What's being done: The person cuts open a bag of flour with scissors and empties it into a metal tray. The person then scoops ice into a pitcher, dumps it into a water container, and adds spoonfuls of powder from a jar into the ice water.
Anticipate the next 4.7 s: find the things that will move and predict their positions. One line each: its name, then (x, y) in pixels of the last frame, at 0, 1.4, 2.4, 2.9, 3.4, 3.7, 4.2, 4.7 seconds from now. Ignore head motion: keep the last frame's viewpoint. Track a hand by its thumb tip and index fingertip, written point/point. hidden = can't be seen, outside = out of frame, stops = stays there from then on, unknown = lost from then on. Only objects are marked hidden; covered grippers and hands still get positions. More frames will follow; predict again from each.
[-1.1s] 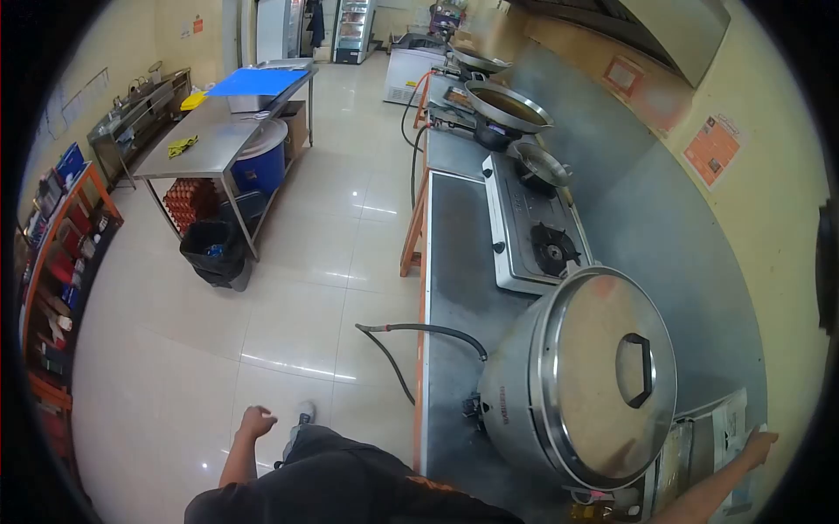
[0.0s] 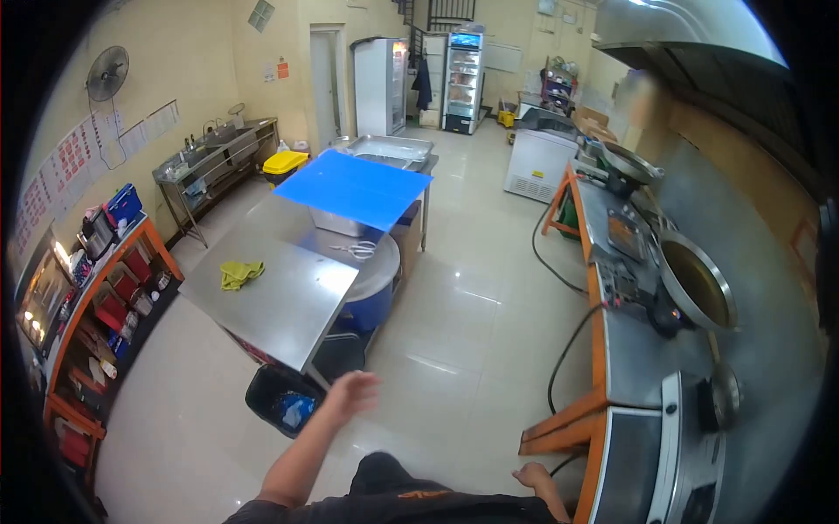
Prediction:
blue plastic sheet: (354, 187) (431, 127) (360, 158) (345, 138) (352, 148) (355, 152) (362, 153) (368, 158)
left hand: (362, 374)/(377, 379) (478, 134)/(477, 135) (416, 132)/(413, 134) (395, 125)/(393, 126) (383, 139)/(383, 143) (409, 121)/(409, 124) (431, 122)/(427, 124) (427, 123)/(422, 124)
right hand: (509, 473)/(521, 471) (479, 118)/(476, 119) (404, 115)/(398, 118) (396, 106)/(390, 109) (398, 107)/(393, 110) (396, 108)/(391, 112) (396, 112)/(389, 116) (395, 123)/(389, 124)

